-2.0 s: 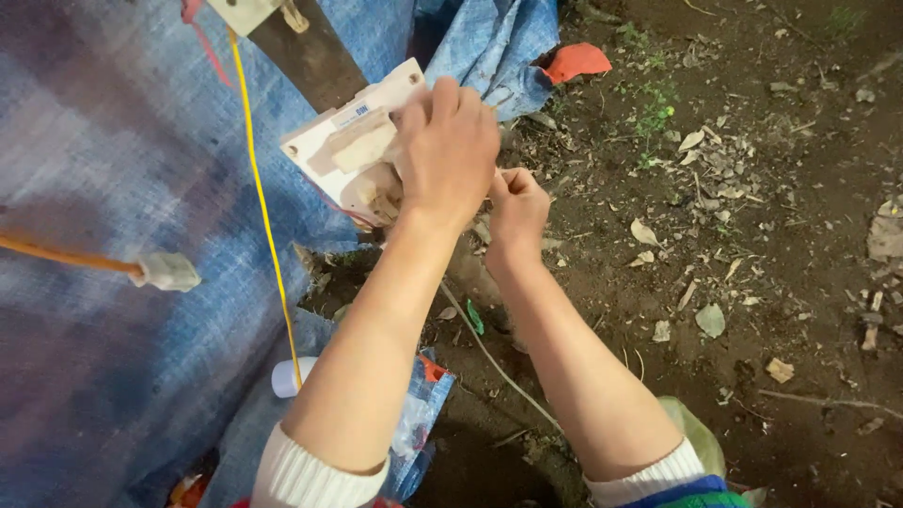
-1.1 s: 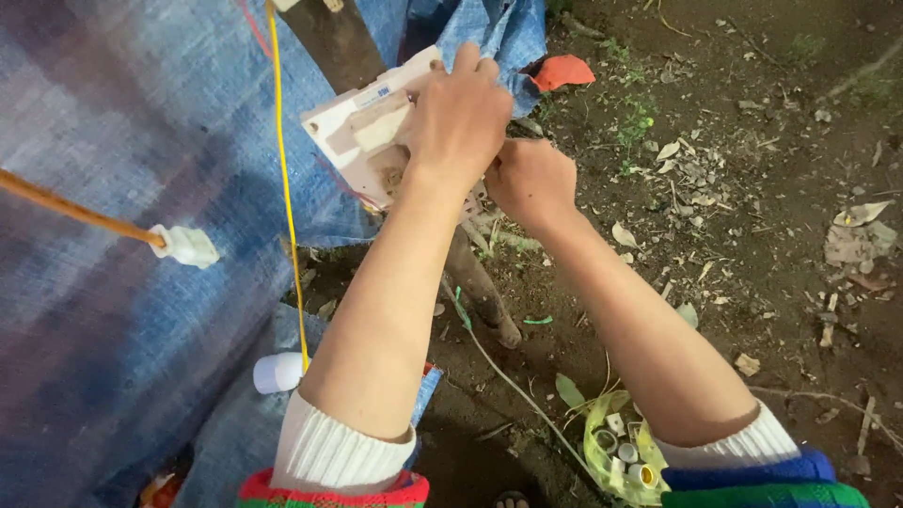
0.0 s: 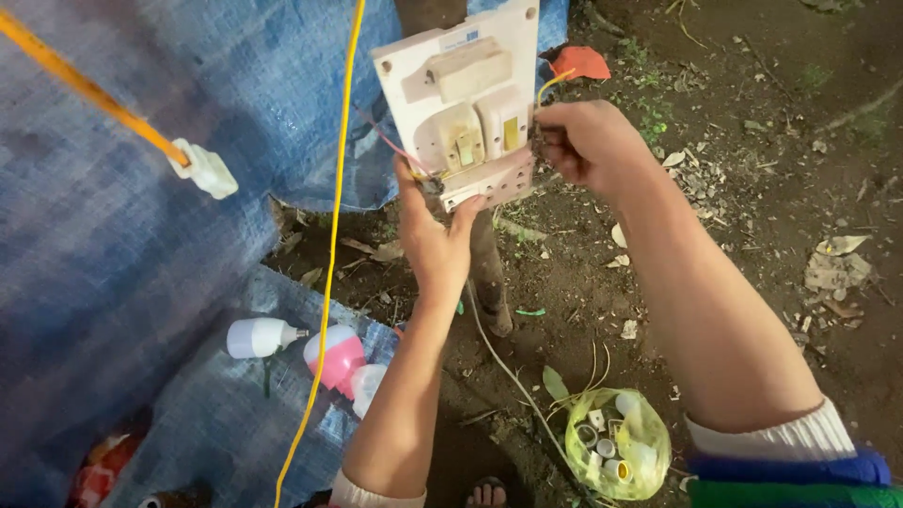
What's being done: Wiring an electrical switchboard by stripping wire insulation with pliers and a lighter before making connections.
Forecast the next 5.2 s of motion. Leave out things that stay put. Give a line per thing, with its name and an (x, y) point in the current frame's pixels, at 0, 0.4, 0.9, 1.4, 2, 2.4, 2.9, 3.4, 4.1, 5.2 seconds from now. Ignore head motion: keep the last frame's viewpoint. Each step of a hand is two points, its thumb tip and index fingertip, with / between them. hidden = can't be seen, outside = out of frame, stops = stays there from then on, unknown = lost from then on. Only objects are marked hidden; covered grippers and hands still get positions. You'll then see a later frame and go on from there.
white electrical switchboard: (463, 110) (469, 108) (470, 108) (479, 107) (479, 110) (469, 104) (472, 108) (479, 107) stops
short yellow tie wire: (547, 86) (549, 84) (546, 84) (561, 78) (547, 142) (549, 163) (549, 150) (545, 138) (542, 139) (547, 130)
left hand: (482, 194)/(395, 156) (477, 198)/(398, 159) (476, 197)/(396, 155) (481, 197)/(401, 157) (481, 198)/(412, 163) (476, 193)/(397, 154) (481, 194)/(396, 154) (482, 194)/(398, 155) (479, 194)/(393, 156) (483, 197)/(402, 155)
right hand: (536, 114)/(546, 135) (543, 124)/(538, 108) (541, 133)/(538, 114) (543, 133)/(553, 113) (552, 130)/(555, 140) (541, 136)/(537, 141) (560, 158)/(546, 127) (567, 190)/(541, 166) (541, 176)/(537, 168) (553, 101)/(545, 115)

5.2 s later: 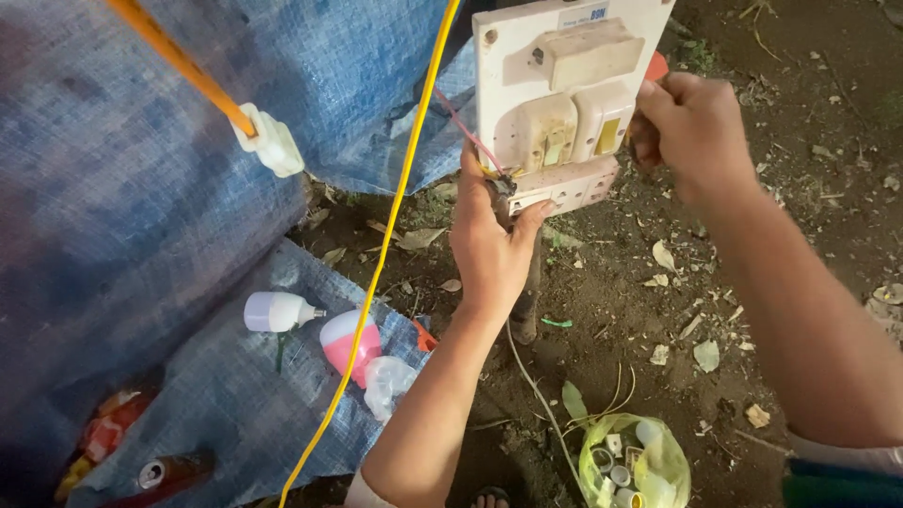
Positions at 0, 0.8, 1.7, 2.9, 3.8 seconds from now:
right hand: (643, 104)/(632, 119) (608, 105)/(607, 73) (624, 140)/(617, 138) (641, 146)/(640, 122) (637, 119)/(631, 145)

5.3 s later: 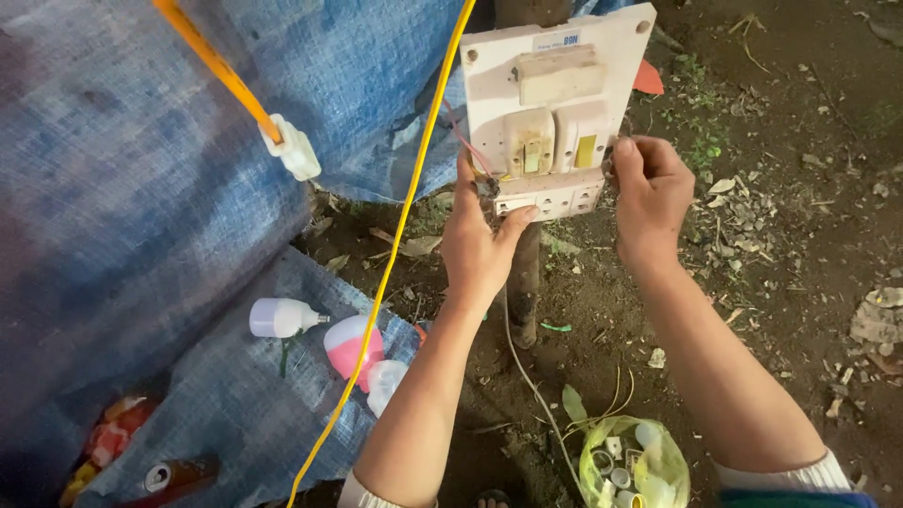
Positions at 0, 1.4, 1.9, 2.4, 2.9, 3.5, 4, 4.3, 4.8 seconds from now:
white electrical switchboard: (552, 116) (543, 119) (511, 144) stops
yellow wire piece: (631, 388) (631, 388) (631, 388) (631, 388) (631, 388) (631, 388) (631, 388) (632, 392) (666, 422)
yellow wire piece: (617, 385) (617, 385) (617, 385) (617, 385) (617, 385) (617, 385) (617, 385) (621, 385) (675, 425)
left hand: (537, 208)/(456, 150) (546, 211)/(461, 161) (651, 396)/(657, 370) (587, 378)/(570, 370) (556, 465)/(556, 426) outside/(534, 500) (560, 430)/(552, 426) (551, 417)/(545, 423) (605, 448)/(608, 451)
right hand: (623, 144)/(615, 147) (683, 161)/(644, 202) (658, 357)/(586, 328) (749, 470)/(692, 418) outside outside outside outside outside

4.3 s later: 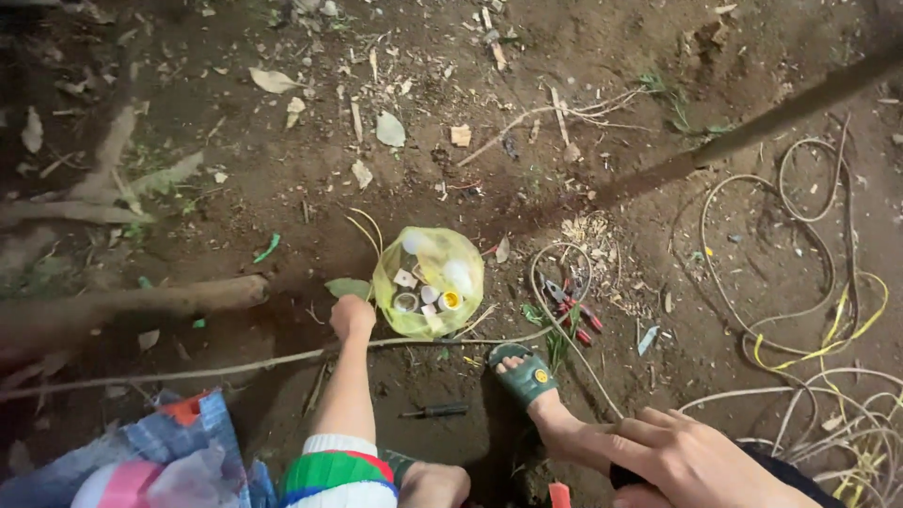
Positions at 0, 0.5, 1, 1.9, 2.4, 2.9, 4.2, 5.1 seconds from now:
yellow wire piece: (374, 229) (365, 266) (440, 344) (565, 389) (562, 345) (567, 344) (545, 411) outside
yellow wire piece: (363, 233) (374, 256) (536, 494) (497, 343) (496, 338) (497, 334) hidden hidden
left hand: (358, 311)/(362, 317) (366, 325)/(374, 320) (439, 482)/(438, 462) (494, 397)/(481, 395) (493, 385)/(482, 372) (496, 377)/(493, 364) (460, 379)/(452, 349) outside
right hand: (604, 498)/(571, 436) (590, 462)/(563, 410) (455, 411)/(451, 424) (611, 394)/(595, 373) (611, 380)/(600, 361) (610, 384)/(595, 374) (569, 408)/(549, 393) (506, 444)/(509, 434)

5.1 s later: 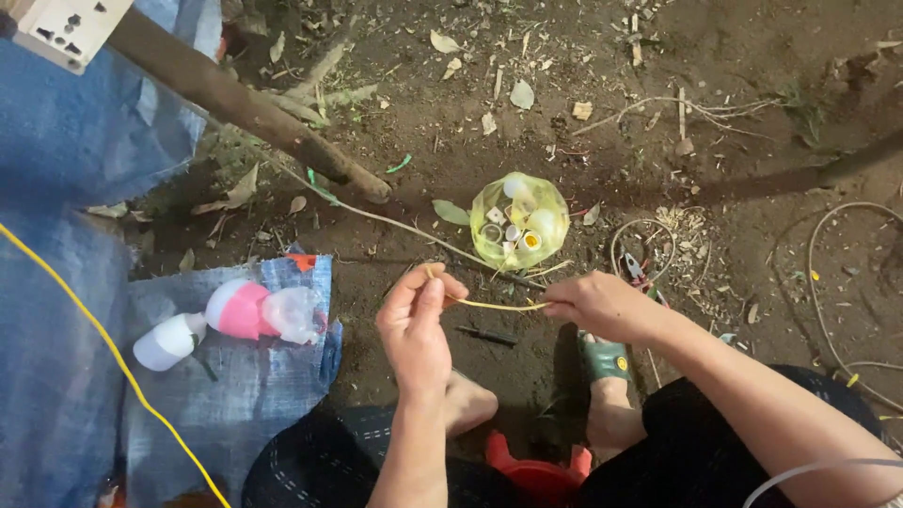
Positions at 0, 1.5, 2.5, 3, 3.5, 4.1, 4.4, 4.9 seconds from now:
yellow wire piece: (487, 305) (413, 261) (401, 149) (415, 135) (431, 156) (431, 174) (421, 159) (423, 162)
red-handled pliers: (639, 278) (659, 304) outside (512, 149) (485, 179) (489, 190) (484, 193) (469, 191)
left hand: (437, 281)/(443, 269) (381, 238)/(393, 242) (404, 158)/(416, 156) (406, 145)/(426, 135) (422, 157)/(446, 155) (439, 174)/(459, 190) (409, 165)/(430, 166) (433, 171)/(448, 186)
right hand: (550, 312)/(554, 311) (671, 296)/(690, 304) (622, 118)/(627, 41) (499, 216)/(508, 186) (492, 233)/(486, 194) (511, 221)/(507, 205) (509, 243)/(493, 226) (501, 213)/(519, 181)

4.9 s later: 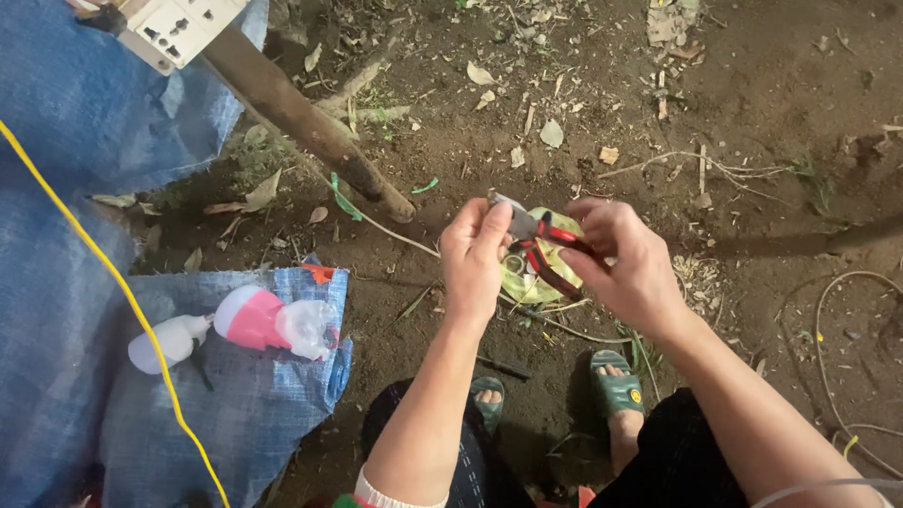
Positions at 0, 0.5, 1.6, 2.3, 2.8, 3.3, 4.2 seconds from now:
yellow wire piece: (492, 198) (489, 203) (517, 221) (517, 241) (517, 256) (517, 287) (414, 240)
red-handled pliers: (538, 231) (537, 228) (554, 235) (549, 253) (552, 259) (558, 277) (555, 262)
left hand: (503, 207)/(513, 223) (508, 209)/(517, 222) (513, 228)/(526, 227) (517, 243)/(529, 245) (520, 253)/(528, 252) (530, 278)/(543, 286) (522, 261)/(527, 273)
right hand: (560, 255)/(585, 227) (557, 261)/(560, 251) (556, 276)/(563, 246) (564, 275)/(569, 268) (564, 279)/(576, 264) (568, 283)/(582, 274) (575, 279)/(582, 275)

